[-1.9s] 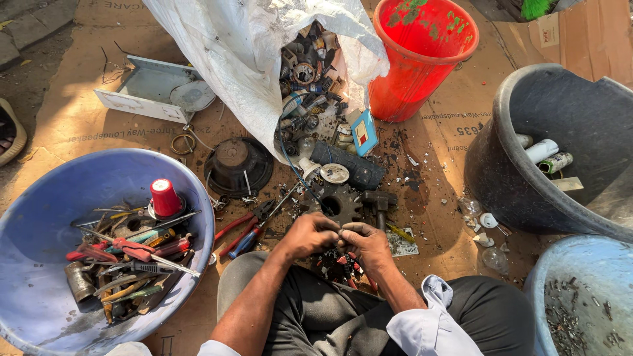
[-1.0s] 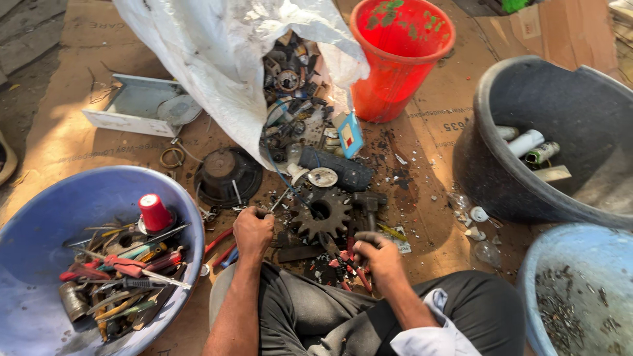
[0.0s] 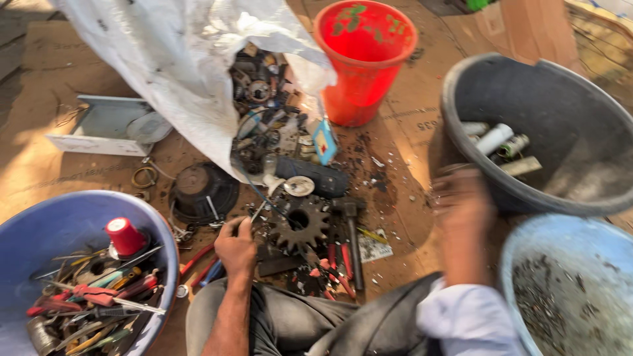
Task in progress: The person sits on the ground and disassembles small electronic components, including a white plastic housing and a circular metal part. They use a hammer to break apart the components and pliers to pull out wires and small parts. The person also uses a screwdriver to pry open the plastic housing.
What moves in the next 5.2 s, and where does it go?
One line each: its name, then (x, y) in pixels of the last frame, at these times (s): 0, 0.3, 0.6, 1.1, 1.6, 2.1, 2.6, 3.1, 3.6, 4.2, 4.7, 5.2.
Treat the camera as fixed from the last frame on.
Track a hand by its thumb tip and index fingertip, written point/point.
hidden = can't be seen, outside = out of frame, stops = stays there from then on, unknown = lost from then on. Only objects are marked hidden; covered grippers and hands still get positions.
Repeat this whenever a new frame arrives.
white plastic socket housing: (274, 184) (274, 184) (274, 184) (309, 192) (285, 219) (303, 249) (298, 252) (303, 255) (299, 253) (311, 247) (314, 256) (306, 242)
round metal base plate: (299, 186) (299, 186) (291, 186) (324, 197) (287, 270) (288, 255) (292, 269) hidden hidden hidden (300, 283) (300, 283)
short blue wire: hidden hidden hidden hidden (313, 233) (326, 223) hidden hidden hidden (307, 275) (315, 263) hidden
short yellow wire: hidden hidden hidden hidden (286, 245) hidden hidden hidden hidden hidden (316, 272) hidden
left hand: (250, 218)/(250, 218) (255, 214)/(251, 215) (259, 210)/(255, 213) (272, 207)/(279, 211) (274, 222)/(294, 219) (301, 265)/(306, 225) (299, 243)/(301, 237) (299, 237)/(303, 240) (296, 233)/(302, 244) (307, 239)/(311, 240) (305, 233)/(316, 245) (315, 257)/(300, 232)
right hand: (438, 179)/(434, 186) (340, 202)/(348, 186) (291, 198)/(301, 180) (338, 194)/(324, 195) (305, 292)/(303, 270) (307, 264)/(317, 244) (308, 263)/(311, 244) (306, 263)/(312, 247) (299, 266)/(300, 253) (324, 241)/(321, 233) (324, 234)/(317, 238) (322, 235)/(322, 236)

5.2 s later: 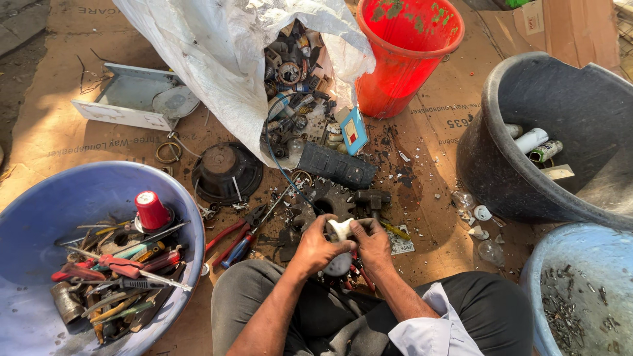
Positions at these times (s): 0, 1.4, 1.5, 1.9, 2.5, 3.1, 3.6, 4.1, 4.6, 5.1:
white plastic socket housing: (340, 229) (301, 215) (298, 218) (301, 217) (303, 218) (309, 209) (315, 208) (306, 205) (316, 203) (341, 233)
round metal base plate: (337, 264) (291, 247) (292, 247) (291, 249) (293, 249) (308, 248) (325, 254) (322, 258) (331, 276) (323, 269)
hammer: (374, 206) (321, 201) (312, 211) (331, 211) (327, 205) (373, 222) (373, 213) stops
short yellow wire: hidden hidden hidden hidden hidden hidden hidden hidden (300, 223) (316, 218)
left hand: (350, 244)/(333, 219) (307, 232)/(287, 224) (305, 234)/(288, 222) (308, 237)/(287, 225) (310, 236)/(289, 226) (298, 209)/(307, 213) (302, 206)/(314, 210) (288, 195)/(293, 208) (295, 199)/(306, 196) (331, 228)/(325, 221)
right hand: (354, 223)/(352, 225) (345, 239)/(350, 237) (334, 242)/(341, 242) (339, 249)/(342, 235) (346, 242)/(350, 239) (362, 235)/(368, 239) (317, 266)/(330, 228) (318, 276)/(331, 246) (332, 269)/(346, 222) (350, 241)/(343, 218)

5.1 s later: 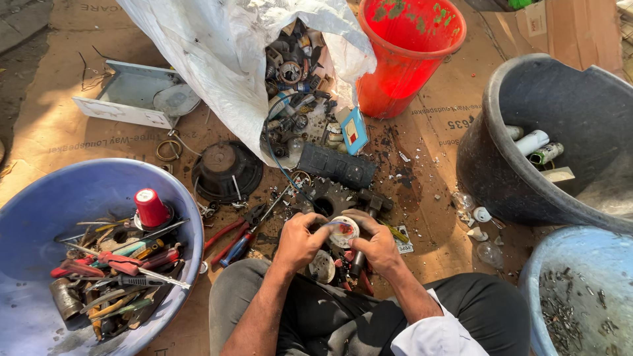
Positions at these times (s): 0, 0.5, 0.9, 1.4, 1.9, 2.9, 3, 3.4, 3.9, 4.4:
white plastic socket housing: (342, 232) (343, 227) (351, 234) (338, 236) (342, 236) (344, 240) (344, 238) (301, 206) (306, 213) (320, 229)
red-handled pliers: (348, 268) (348, 268) (348, 268) (348, 268) (348, 268) (348, 268) (348, 268) (346, 258) (358, 249) (359, 248)
short blue wire: (331, 226) (348, 220) (361, 216) hidden hidden (351, 215) (330, 208) (287, 187) (301, 189) (328, 203)
short yellow wire: (317, 217) (332, 212) (345, 208) (333, 210) (350, 227) (344, 231) (334, 231) (275, 204) (285, 194) (315, 208)
left hand: (332, 227)/(327, 220) (340, 230)/(339, 225) (330, 221)/(325, 205) (329, 217)/(336, 219) (335, 219)/(344, 226) (342, 233)/(346, 231) (338, 226)/(342, 225) (292, 192)/(301, 196) (293, 196)/(309, 201) (322, 209)/(326, 222)
right hand: (351, 241)/(344, 217) (345, 235)/(350, 211) (361, 221)/(359, 218) (348, 230)/(347, 222) (357, 225)/(348, 223) (355, 201)/(351, 199) (355, 208)/(352, 202) (351, 272)/(352, 255) (357, 269)/(353, 256) (378, 275)/(368, 252)

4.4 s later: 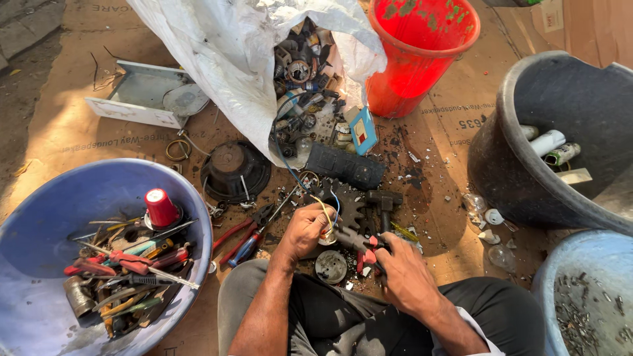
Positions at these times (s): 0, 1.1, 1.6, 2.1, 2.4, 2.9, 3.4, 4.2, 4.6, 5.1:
white plastic socket housing: (327, 229) (334, 237) (322, 226) (318, 226) (320, 225) (321, 221) (324, 223) (325, 239) (338, 232) (318, 217)
red-handled pliers: (367, 249) (355, 279) (371, 249) (408, 140) (421, 62) (363, 224) (355, 232) (359, 255) (338, 259) (414, 86)
short blue wire: (336, 203) (326, 212) (361, 214) hidden hidden hidden hidden hidden hidden hidden
short yellow wire: (322, 208) (318, 221) (310, 203) (310, 198) (312, 198) (311, 197) (317, 201) (333, 206) (325, 199) (429, 23)
left hand: (330, 209)/(334, 222) (332, 221)/(337, 230) (313, 202)/(331, 205) (314, 198)/(321, 207) (315, 196)/(323, 205) (310, 190)/(322, 197) (320, 194)/(331, 198) (328, 215)/(333, 211) (321, 204)/(336, 201) (301, 192)/(314, 199)
right hand: (387, 277)/(377, 253) (364, 294)/(350, 284) (383, 274)/(379, 261) (411, 162)/(408, 152) (423, 80)/(412, 64) (387, 247)/(368, 222) (378, 251)/(367, 232) (365, 282)/(363, 266) (345, 288)/(334, 271) (407, 108)/(406, 92)

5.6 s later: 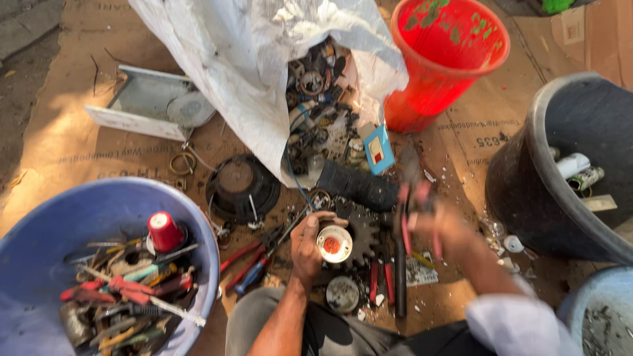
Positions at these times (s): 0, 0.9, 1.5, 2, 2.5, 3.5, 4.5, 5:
white plastic socket housing: (334, 244) (362, 266) (371, 268) (364, 267) (364, 268) (370, 261) (377, 261) (380, 259)
red-handled pliers: (415, 198) outside stops
left hand: (312, 219)/(333, 217) (342, 248)/(359, 241) (367, 283)/(363, 245) (358, 261)/(356, 246) (361, 261)/(357, 243) (371, 266)/(364, 260) (384, 276)/(379, 266) (385, 272)/(379, 263)
right hand: (412, 225)/(403, 200) (361, 295)/(365, 267) (372, 281)/(374, 260) (375, 281)/(376, 256) (379, 278)/(378, 260) (371, 281)/(377, 262) (376, 269)/(381, 266) (382, 264)/(388, 265)

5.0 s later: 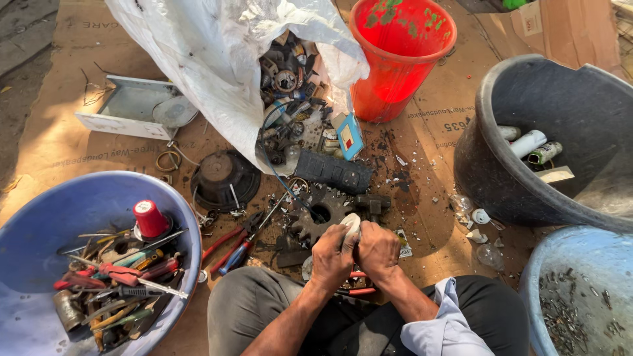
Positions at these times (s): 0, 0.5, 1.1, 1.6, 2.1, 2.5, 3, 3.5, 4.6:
left hand: (352, 232)/(348, 226) (351, 241)/(351, 234) (335, 220)/(334, 222) (351, 239)/(348, 231) (352, 237)/(350, 233) (350, 238)/(349, 232) (350, 236)/(349, 229) (345, 228)/(343, 232) (340, 226)/(338, 223)
right hand: (355, 232)/(361, 234) (348, 248)/(345, 243) (344, 235)/(343, 227) (349, 246)/(349, 243) (348, 249)/(346, 248) (349, 249)/(344, 241) (350, 246)/(351, 245) (353, 240)/(355, 235) (342, 232)/(347, 230)

